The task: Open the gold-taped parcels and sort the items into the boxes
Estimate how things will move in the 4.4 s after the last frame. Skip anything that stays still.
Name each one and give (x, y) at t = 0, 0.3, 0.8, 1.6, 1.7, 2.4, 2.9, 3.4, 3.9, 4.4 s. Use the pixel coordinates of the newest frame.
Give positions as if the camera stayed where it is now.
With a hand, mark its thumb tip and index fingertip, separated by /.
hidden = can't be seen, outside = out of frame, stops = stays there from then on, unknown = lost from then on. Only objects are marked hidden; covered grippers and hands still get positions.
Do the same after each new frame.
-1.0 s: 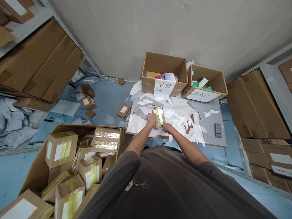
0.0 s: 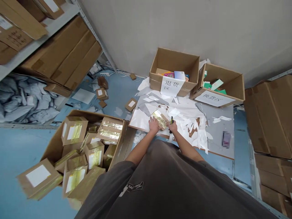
yellow and black utility knife: (172, 121) (169, 118) (169, 127) (172, 128) (171, 127) (173, 129) (171, 131) (168, 112) (168, 122) (169, 121)
left hand: (162, 127)/(158, 119) (161, 126)/(163, 123) (160, 127)/(162, 121) (162, 125)/(164, 116) (162, 124)/(163, 115) (163, 122)/(163, 118) (160, 123)/(160, 115) (153, 124)/(152, 118) (156, 126)/(159, 121) (156, 128)/(158, 123)
right hand: (167, 124)/(171, 121) (166, 122)/(169, 117) (169, 125)/(170, 128) (174, 127)/(173, 130) (173, 128)/(172, 130) (171, 129)/(173, 128) (167, 130)/(170, 132) (164, 113)/(169, 114) (162, 123)/(167, 122) (163, 122)/(169, 120)

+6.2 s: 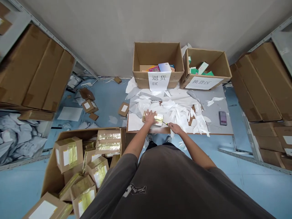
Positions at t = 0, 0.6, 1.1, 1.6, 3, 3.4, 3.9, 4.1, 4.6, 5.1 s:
small gold-taped cardboard parcel: (153, 118) (154, 120) (154, 120) (152, 121) (153, 118) (149, 119) (151, 120) (151, 121) (154, 119) (147, 117)
yellow and black utility knife: (167, 124) (166, 123) (171, 123) (183, 122) (182, 125) stops
white wrapping sheet: hidden hidden hidden hidden hidden hidden (150, 120) (150, 120) (151, 121) (145, 119)
left hand: (158, 123)/(155, 112) (158, 119)/(157, 114) (158, 119)/(156, 114) (157, 118)/(153, 113) (147, 116)/(147, 117) (144, 122)/(147, 118) (149, 121)/(148, 124) (148, 130)/(148, 126) (149, 130)/(149, 129) (143, 130)/(143, 130)
right hand: (168, 124)/(168, 126) (165, 125)/(167, 123) (171, 124)/(172, 124) (185, 119)/(183, 122) (155, 115)/(158, 111) (152, 120)/(157, 112) (158, 121)/(160, 124) (159, 122)/(161, 124) (154, 122)/(152, 120) (149, 117)/(145, 111)

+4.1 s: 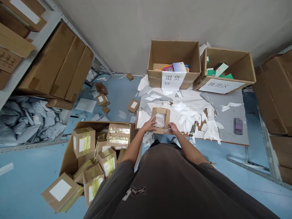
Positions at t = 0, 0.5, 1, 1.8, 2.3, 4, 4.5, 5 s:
small gold-taped cardboard parcel: (160, 120) (162, 119) (156, 116) (157, 116) (156, 115) (150, 115) stops
white wrapping sheet: (160, 120) (160, 120) (154, 118) (156, 119) hidden (184, 120) (185, 118) (190, 116)
left hand: (157, 129)/(157, 124) (157, 129)/(157, 128) (152, 128)/(152, 128) (152, 128)/(152, 128) (149, 127)/(150, 127) (169, 118)/(170, 117) (169, 122)/(169, 123) (173, 120)/(172, 117)
right hand: (168, 122)/(169, 124) (163, 121)/(161, 119) (158, 116)/(155, 110) (156, 122)/(155, 114) unknown

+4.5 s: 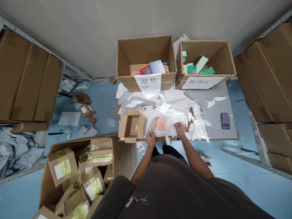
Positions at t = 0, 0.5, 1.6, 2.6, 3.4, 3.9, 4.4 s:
white wrapping sheet: (168, 125) (159, 126) stops
small orange product box: (160, 123) (161, 123) (160, 121) (159, 119) (154, 119) (150, 117) (155, 92)
left hand: (154, 130)/(154, 131) (158, 126)/(158, 122) (165, 133)/(162, 121) (161, 134)/(157, 121) (157, 136)/(152, 120) (136, 131)/(137, 114) (144, 96)/(143, 86)
right hand: (176, 124)/(177, 124) (165, 126)/(165, 124) (162, 138)/(159, 130) (160, 139)/(159, 130) (154, 138)/(153, 132) (148, 131)/(152, 121) (156, 94)/(158, 89)

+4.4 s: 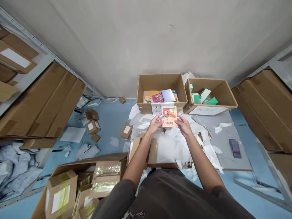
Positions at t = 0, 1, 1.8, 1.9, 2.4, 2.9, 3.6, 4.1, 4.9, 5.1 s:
small gold-taped cardboard parcel: (143, 150) (143, 150) (143, 150) (143, 150) (143, 150) (150, 149) (172, 142) (272, 185) hidden hidden
white wrapping sheet: (167, 148) (167, 148) (173, 148) (173, 147) (171, 149) (151, 144) (170, 141) (258, 177) hidden hidden
small orange product box: (169, 117) (165, 97) (165, 97) (165, 97) (165, 97) (165, 97) (165, 97) hidden hidden hidden
left hand: (164, 122)/(162, 113) (165, 120)/(160, 113) (165, 155)/(163, 149) (165, 156)/(165, 152) (173, 164)/(174, 153) (140, 167)/(143, 161) (163, 159)/(165, 158) (251, 191)/(254, 192) (230, 183)/(232, 173) (194, 186)/(192, 174)
right hand: (175, 121)/(176, 116) (183, 118)/(184, 114) (185, 156)/(185, 151) (186, 155)/(185, 153) (175, 152)/(177, 150) (145, 157)/(146, 155) (174, 160)/(173, 160) (268, 208)/(266, 205) (253, 184)/(256, 174) (217, 177)/(216, 165)

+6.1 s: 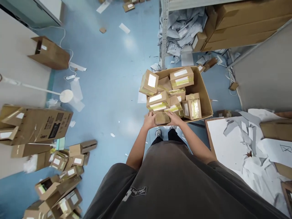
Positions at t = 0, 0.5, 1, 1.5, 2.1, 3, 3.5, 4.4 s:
long gold-taped cardboard parcel: (162, 118) (175, 105) (193, 92) (192, 88) (197, 91) (195, 91) stops
gold-taped parcel with white label: (157, 101) (157, 101) (157, 101) (157, 101) (157, 101) (157, 106) (163, 108) (232, 144)
left hand: (158, 125)/(158, 114) (174, 112)/(173, 99) (191, 96)/(192, 83) (188, 93)/(190, 85) (182, 99)/(180, 87) (155, 115)/(153, 107) (157, 118)/(159, 100) (220, 145)/(241, 139)
right hand: (168, 126)/(164, 112) (183, 110)/(180, 96) (199, 96)/(201, 83) (197, 95)/(197, 83) (187, 97)/(188, 84) (164, 113)/(157, 100) (170, 118)/(165, 104) (227, 156)/(247, 146)

